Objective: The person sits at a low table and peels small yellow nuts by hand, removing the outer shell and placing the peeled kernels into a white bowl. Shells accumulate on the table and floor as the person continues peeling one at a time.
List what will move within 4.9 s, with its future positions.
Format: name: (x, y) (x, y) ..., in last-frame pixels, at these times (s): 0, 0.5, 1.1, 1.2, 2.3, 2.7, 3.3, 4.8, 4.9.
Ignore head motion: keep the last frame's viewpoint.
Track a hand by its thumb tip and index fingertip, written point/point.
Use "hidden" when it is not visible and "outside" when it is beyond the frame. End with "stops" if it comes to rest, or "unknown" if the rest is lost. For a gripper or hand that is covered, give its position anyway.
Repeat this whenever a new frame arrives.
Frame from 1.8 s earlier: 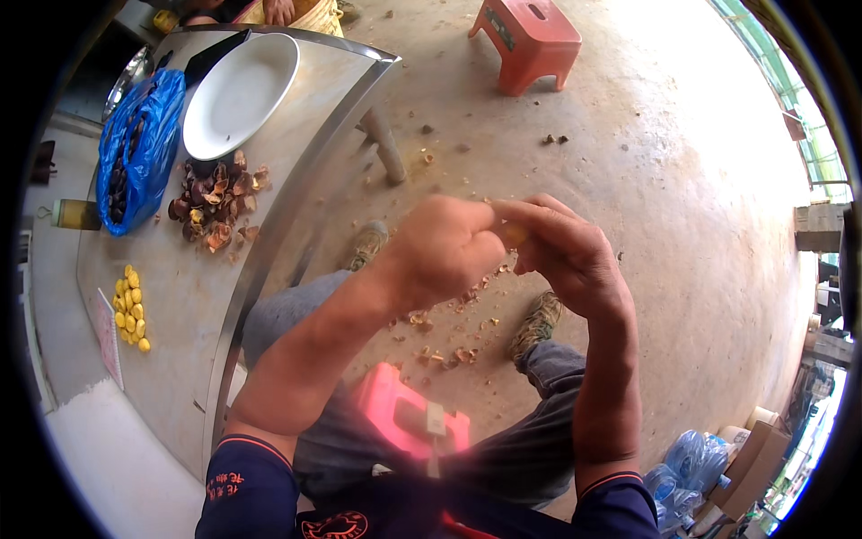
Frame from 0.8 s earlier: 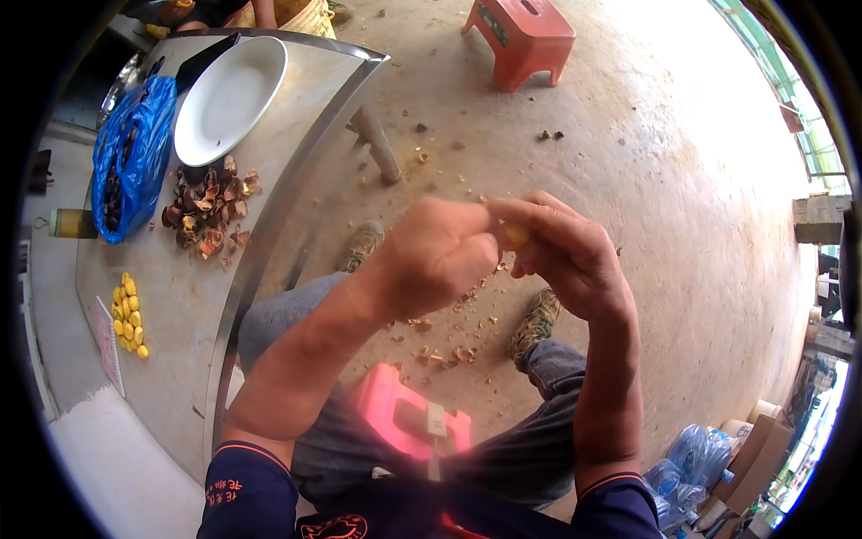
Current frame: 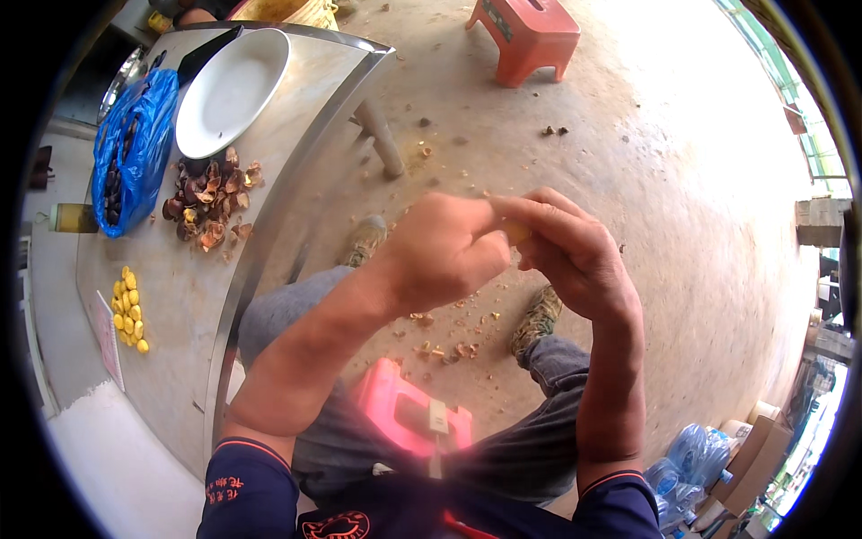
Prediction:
peeled yellow chestnut: (517, 233) (513, 233) (552, 211) (551, 211) (522, 227) (529, 229) (526, 231) (522, 216) (524, 217)
left hand: (493, 237)/(513, 237) (490, 238)/(511, 236) (474, 216)/(485, 225) (476, 222)/(484, 228) (499, 243)/(516, 262) (503, 239)/(520, 255) (493, 240)/(499, 256) (497, 229)/(514, 243) (494, 228)/(505, 245)
right hand: (525, 247)/(502, 208) (518, 245)/(501, 210) (573, 213)/(543, 191) (573, 213)/(544, 191) (530, 232)/(512, 215) (531, 235)/(516, 216) (527, 240)/(517, 218) (523, 228)/(517, 202) (532, 225)/(520, 201)

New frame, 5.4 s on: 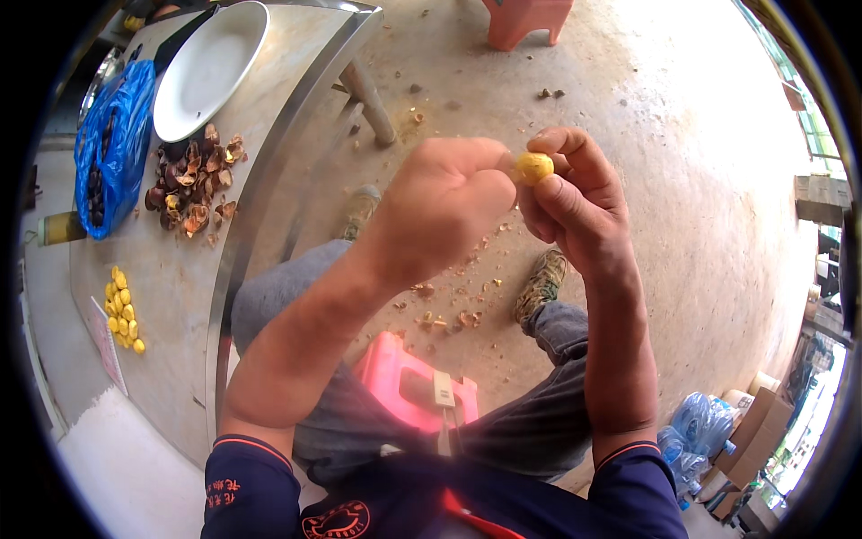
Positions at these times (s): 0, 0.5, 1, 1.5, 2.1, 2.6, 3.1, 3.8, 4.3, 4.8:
peeled yellow chestnut: (533, 168) (535, 158) (546, 174) (564, 142) (494, 224) (423, 305) (356, 336) (119, 302) hidden hidden
left hand: (490, 185)/(496, 203) (467, 160)/(469, 163) (556, 218)/(544, 147) (474, 251)/(471, 237) (399, 377)/(353, 329) (420, 375)/(400, 349) (360, 344)/(336, 324) (124, 303)/(115, 304) (95, 216)/(97, 208) (115, 203)/(108, 184)
right hand: (539, 172)/(525, 145) (546, 165)/(527, 144) (557, 149)/(507, 143) (579, 138)/(556, 138) (559, 168)/(546, 164) (432, 318)/(407, 239) (407, 310)/(384, 264) (420, 193)/(416, 176) (436, 188)/(432, 173) (453, 205)/(452, 189)

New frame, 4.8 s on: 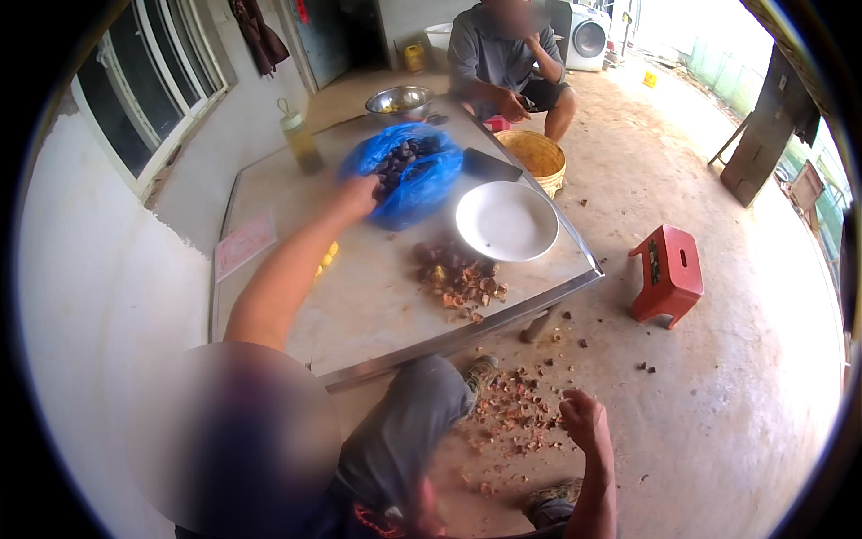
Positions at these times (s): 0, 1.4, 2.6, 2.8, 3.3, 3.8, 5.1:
chestnut with yellow kernel: hidden (417, 185) (595, 347) (591, 391) hidden hidden (656, 390)
left hand: (372, 201)/(377, 184) (401, 175)/(410, 171) (598, 364)/(617, 338) (589, 392)/(611, 379) (586, 409)/(605, 394) (585, 427)/(620, 411) (645, 394)/(657, 362)
right hand: (568, 403)/(570, 395) (576, 408)/(576, 399) (604, 395)/(592, 389) (613, 400)/(599, 391) (596, 406)/(585, 401) (602, 399)/(585, 403) (649, 395)/(656, 376)

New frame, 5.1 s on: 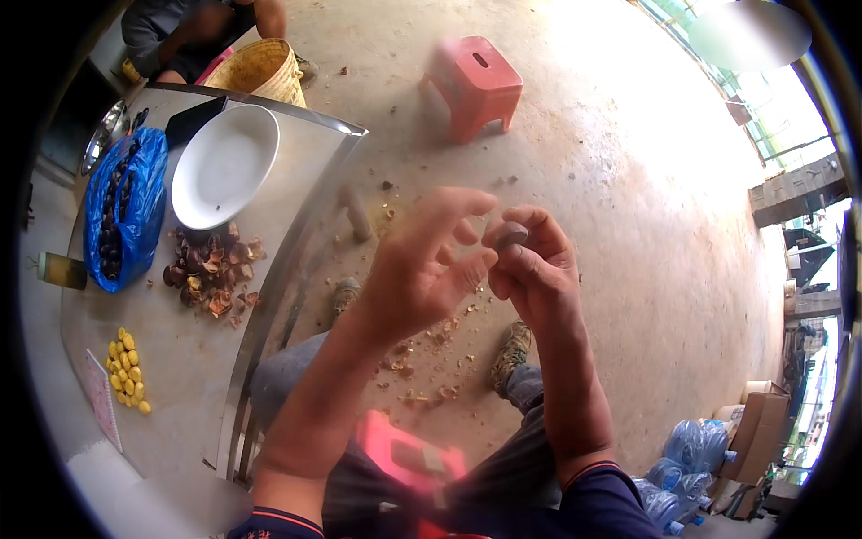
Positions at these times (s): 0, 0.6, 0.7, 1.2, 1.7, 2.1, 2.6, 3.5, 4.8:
chestnut with yellow kernel: (510, 237) (498, 253) (527, 270) hidden hidden hidden (537, 392) (461, 296) (465, 315)
left hand: (493, 261)/(482, 207) (464, 263)/(459, 252) (452, 253)/(446, 249) (421, 240)/(416, 245) (415, 239)/(408, 246) (412, 241)/(407, 248) (469, 342)/(458, 241) (459, 315)/(460, 273) (489, 350)/(468, 290)
right hand: (504, 251)/(498, 219) (497, 274)/(493, 231) (525, 291)/(533, 241) outside outside outside (552, 387)/(527, 347) (471, 297)/(467, 308) (494, 299)/(471, 335)

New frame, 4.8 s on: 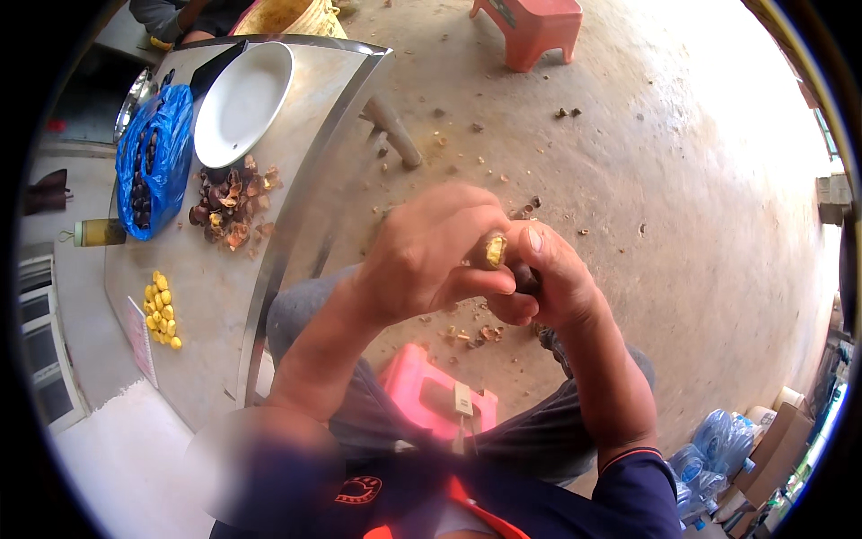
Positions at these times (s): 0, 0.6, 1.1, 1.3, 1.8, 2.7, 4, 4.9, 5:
chestnut with yellow kernel: (492, 251) (494, 260) (500, 252) (494, 244) (472, 216) hidden (481, 223) (478, 214) (485, 224)
left hand: (517, 298)/(498, 220) (515, 316)/(508, 230) (521, 301)/(508, 224) (516, 285)/(506, 221) (465, 237)/(493, 202) (482, 252)/(500, 219) (468, 220)/(477, 209) (467, 197)/(484, 195) (476, 205)/(492, 202)
right hand: (527, 233)/(499, 277) (510, 258)/(503, 282) (504, 256)/(498, 272) (483, 257)/(468, 265) (495, 234)/(465, 220) (490, 236)/(471, 241) (484, 238)/(472, 221) (505, 225)/(491, 216) (502, 231)/(485, 220)

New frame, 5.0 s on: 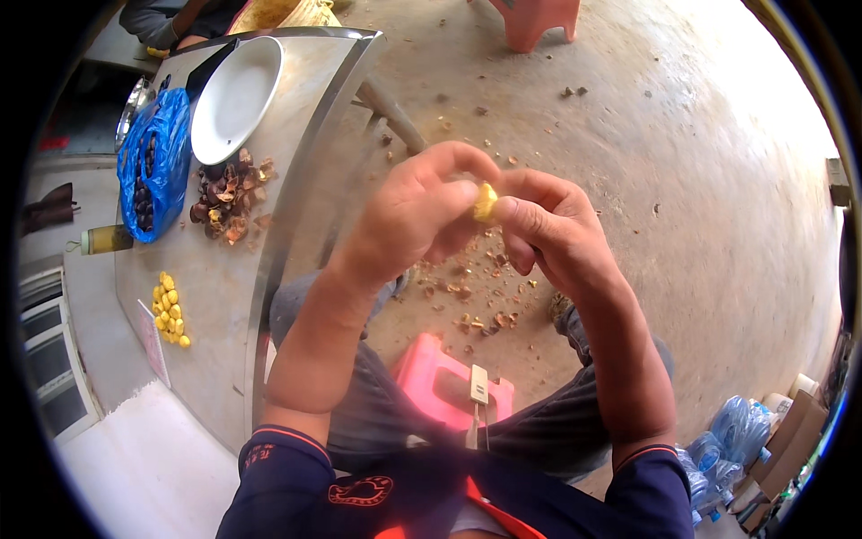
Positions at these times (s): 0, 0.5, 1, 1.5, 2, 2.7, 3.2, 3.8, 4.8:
chestnut with yellow kernel: (483, 202) (493, 194) (494, 205) (504, 221) (505, 221) (510, 214) (507, 203) (478, 179) (520, 185)
dark brown unpeeled chestnut: hidden hidden (545, 241) (561, 261) (548, 255) hidden hidden (536, 207) (547, 225)
left hand: (472, 181)/(490, 178) (500, 218)/(500, 158) (497, 226)/(502, 176) (503, 237)/(513, 196) (513, 243)/(515, 198) (509, 222)/(513, 185) (517, 210)/(509, 177) (468, 149)/(494, 177) (512, 201)/(516, 163)
right hand: (503, 208)/(485, 198) (505, 201)/(497, 182) (515, 199)/(493, 208) (515, 231)/(497, 224) (527, 235)/(497, 226) (517, 216)/(491, 208) (507, 212)/(482, 187) (496, 207)/(493, 165) (540, 169)/(518, 198)

